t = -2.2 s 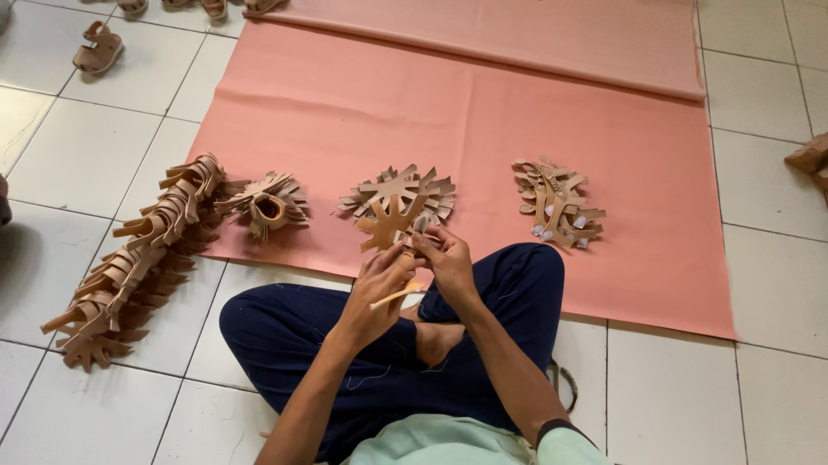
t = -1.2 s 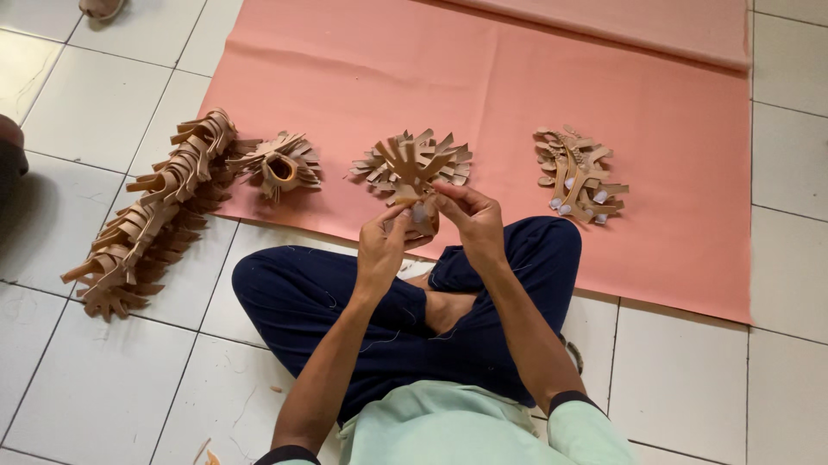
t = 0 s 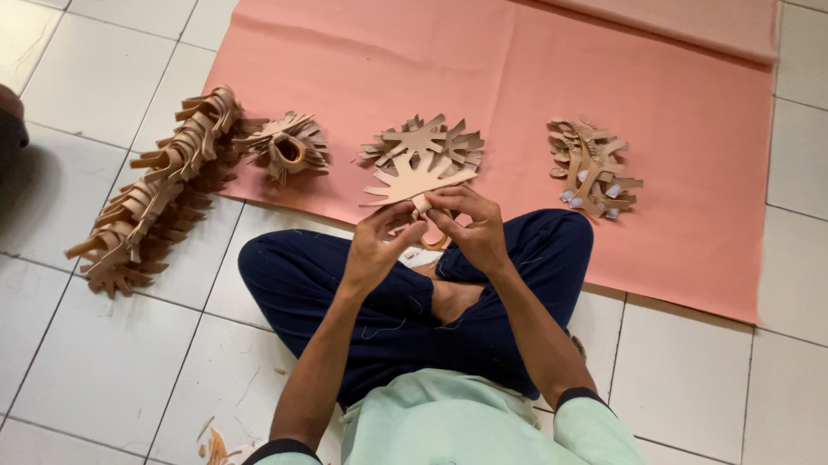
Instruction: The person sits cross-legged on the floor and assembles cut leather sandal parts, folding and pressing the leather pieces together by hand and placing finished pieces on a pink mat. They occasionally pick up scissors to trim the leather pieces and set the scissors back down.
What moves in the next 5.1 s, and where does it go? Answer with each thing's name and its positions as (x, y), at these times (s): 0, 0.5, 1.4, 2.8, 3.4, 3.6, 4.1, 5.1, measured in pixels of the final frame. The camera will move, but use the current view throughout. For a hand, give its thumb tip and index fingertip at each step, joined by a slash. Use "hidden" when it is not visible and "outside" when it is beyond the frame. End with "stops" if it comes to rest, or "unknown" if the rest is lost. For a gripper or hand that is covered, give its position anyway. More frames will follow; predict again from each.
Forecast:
tan leather sandal upper with looped strap: (420, 194) (304, 122) (283, 131) stops
fan-shaped tan leather cutout: (417, 137) (417, 137) (417, 137) (417, 137) (417, 137) (417, 137) (422, 124) (389, 145)
tan leather strap with velcro tabs: hidden hidden hidden (448, 160) (430, 179) (444, 227) (477, 201) (466, 206)
left hand: (415, 224)/(419, 209) (282, 133)/(282, 126) (379, 145)/(377, 142) (444, 151)/(440, 145) (422, 171)/(417, 150) (425, 183)/(426, 168) (441, 128)/(429, 118) (391, 134)/(385, 132)
right hand: (433, 213)/(430, 194) (396, 207)/(395, 185) (485, 128)/(495, 118) (447, 172)/(452, 133) (428, 175)/(428, 159) (433, 189)/(433, 176) (487, 155)/(483, 156) (468, 147)/(462, 151)

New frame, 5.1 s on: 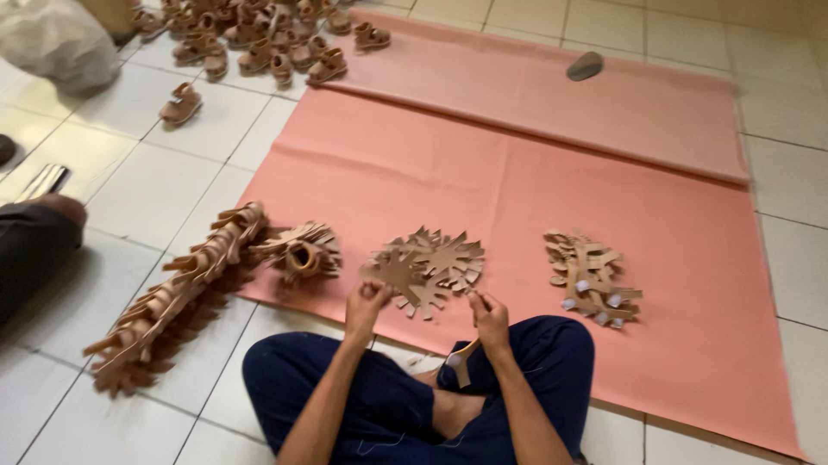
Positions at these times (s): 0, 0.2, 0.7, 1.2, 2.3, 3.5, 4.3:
fan-shaped tan leather cutout: (395, 274) (380, 307) (427, 313) (427, 337) (421, 326) (412, 346) (405, 353)
tan leather strap with velcro tabs: (468, 351) (451, 364) (462, 421) (442, 408) (431, 383) (449, 412) (458, 461)
left hand: (390, 279)/(385, 276) (371, 326)/(372, 318) (417, 361)/(417, 343) (422, 388)/(423, 367) (414, 386)/(410, 362) (409, 398)/(408, 372) (406, 403)/(405, 376)
right hand: (469, 290)/(463, 292) (450, 307)/(444, 309) (436, 365)/(429, 363) (432, 394)/(433, 380) (430, 386)/(439, 378) (431, 393)/(434, 387) (414, 397)/(415, 387)

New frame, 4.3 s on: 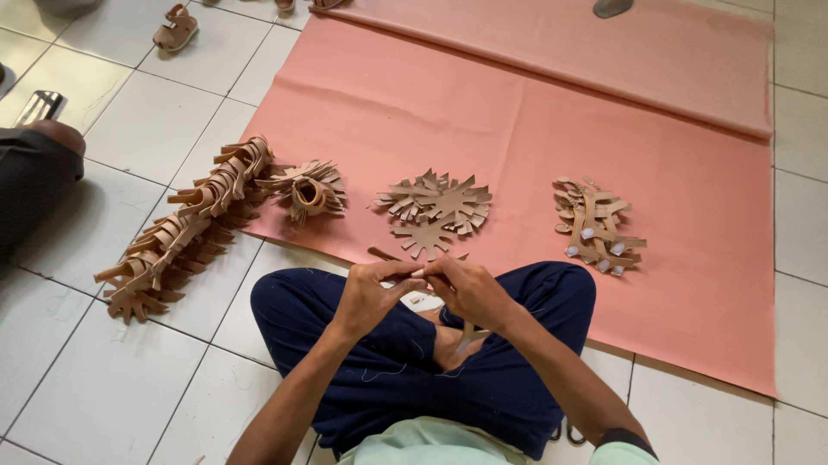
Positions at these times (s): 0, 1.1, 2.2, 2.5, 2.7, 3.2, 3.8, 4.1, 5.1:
fan-shaped tan leather cutout: (414, 264) (424, 263) (423, 250) (428, 252) (421, 267) (420, 267) (429, 254) (425, 247) (425, 254)
tan leather strap with velcro tabs: (466, 331) (478, 332) (465, 343) (469, 343) (468, 344) (471, 347) (455, 308) (435, 279) (437, 318)
right hand: (427, 279)/(430, 270) (436, 282)/(440, 267) (437, 275)/(439, 265) (444, 272)/(444, 264) (439, 275)/(440, 269) (436, 283)/(436, 272) (439, 279)/(442, 268) (433, 280)/(443, 276) (432, 275)/(439, 256)

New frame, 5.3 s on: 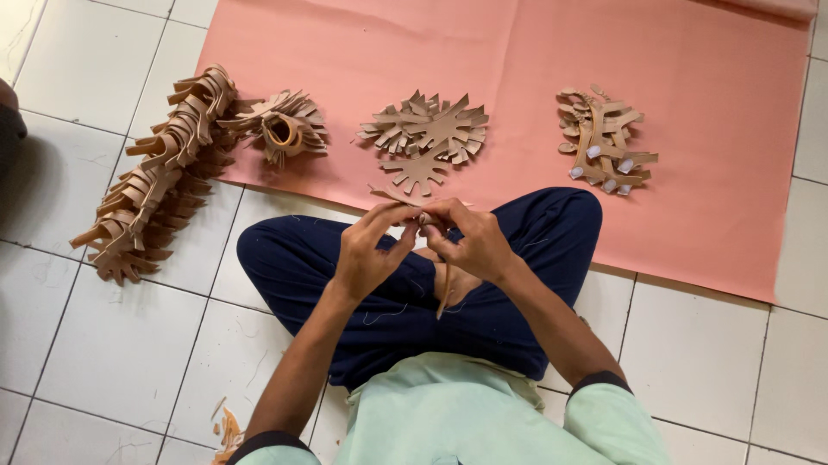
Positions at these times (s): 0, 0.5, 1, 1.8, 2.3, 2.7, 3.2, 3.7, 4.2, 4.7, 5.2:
fan-shaped tan leather cutout: (411, 203) (392, 203) (400, 183) (394, 212) (407, 204) (432, 197) (440, 194) (439, 192) (413, 180) (408, 180) (409, 207)
tan leather strap with velcro tabs: (446, 278) (426, 295) (474, 269) (449, 283) (441, 269) (447, 240) (478, 268) (456, 255) (427, 220) (422, 222) (430, 217)
left hand: (415, 226)/(413, 206) (400, 244)/(398, 225) (405, 226)/(398, 202) (410, 233)/(405, 215) (406, 223)/(399, 210) (409, 216)/(403, 206) (422, 215)/(420, 209) (414, 204)/(415, 198) (418, 220)/(409, 204) (410, 223)/(405, 202) (416, 216)/(413, 207)
right hand: (427, 227)/(427, 207) (412, 253)/(406, 228) (411, 225)/(415, 200) (418, 231)/(419, 217) (415, 225)/(412, 192) (425, 227)/(421, 201) (429, 219)/(427, 203) (433, 215)/(436, 183) (433, 217)/(436, 200) (424, 221)/(427, 208) (430, 213)/(428, 196)

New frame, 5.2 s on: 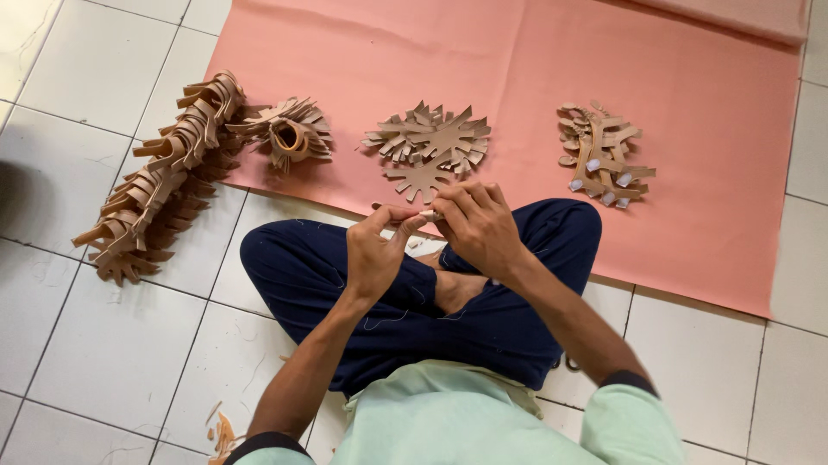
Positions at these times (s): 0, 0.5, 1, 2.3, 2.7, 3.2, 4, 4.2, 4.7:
fan-shaped tan leather cutout: (417, 212) (437, 184) (445, 198) (434, 195) (419, 215) (416, 205) (422, 169) (429, 151) (431, 163)
tan leather strap with velcro tabs: (436, 222) (493, 268) (492, 274) (474, 276) (463, 293) (469, 295) (442, 236) (432, 232) (432, 239)
left hand: (423, 221)/(420, 212) (440, 202)/(440, 192) (445, 209)/(440, 201) (437, 227)/(435, 218) (431, 234)/(426, 224) (425, 229)/(423, 232) (416, 176)/(419, 165) (420, 203)/(420, 180) (425, 202)/(415, 192)
right hand: (436, 219)/(435, 202) (450, 210)/(443, 192) (452, 218)/(455, 202) (443, 233)/(446, 213) (438, 241)/(434, 221) (434, 244)/(433, 225) (438, 203)/(436, 191) (453, 177)/(444, 170) (455, 192)/(445, 186)

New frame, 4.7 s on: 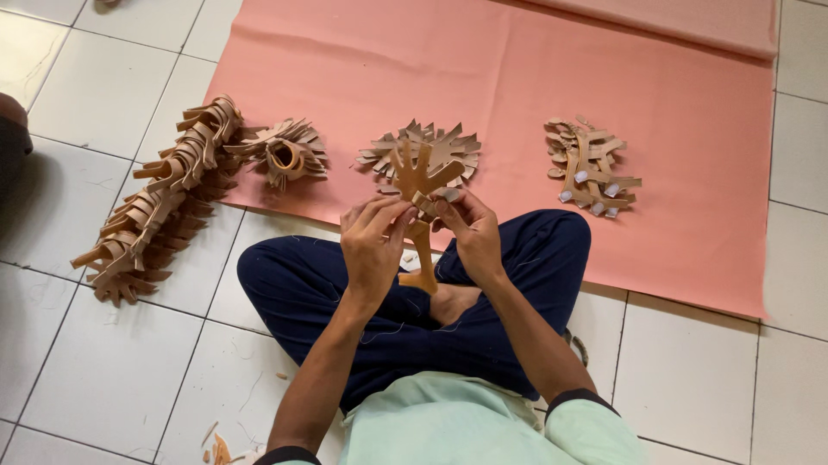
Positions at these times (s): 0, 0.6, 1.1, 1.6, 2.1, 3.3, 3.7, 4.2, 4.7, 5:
fan-shaped tan leather cutout: (419, 176) (417, 180) (406, 190) (406, 198) (406, 210) (274, 90) (253, 113) (296, 108) stops
tan leather strap with velcro tabs: (422, 248) (433, 252) (420, 229) (419, 238) (423, 254) (292, 128) (265, 128) (301, 120) stops
tan leather strap with velcro tabs: hidden hidden hidden hidden hidden hidden hidden (575, 103) (594, 75) (487, 135)
left hand: (414, 212)/(405, 204) (437, 271)/(456, 253) (409, 228)/(415, 216) (420, 231)/(423, 220) (403, 235)/(412, 228) (259, 112)/(259, 103) (235, 98)/(223, 101) (373, 161)/(373, 154) (405, 155)/(408, 149) (439, 133)/(437, 118)
right hand: (443, 203)/(434, 197) (453, 195)/(447, 190) (442, 208)/(434, 198) (430, 219)/(429, 206) (428, 231)/(424, 217) (401, 212)/(398, 208) (384, 197)/(381, 195) (568, 94)/(579, 83) (573, 88)/(584, 88) (474, 155)/(481, 147)

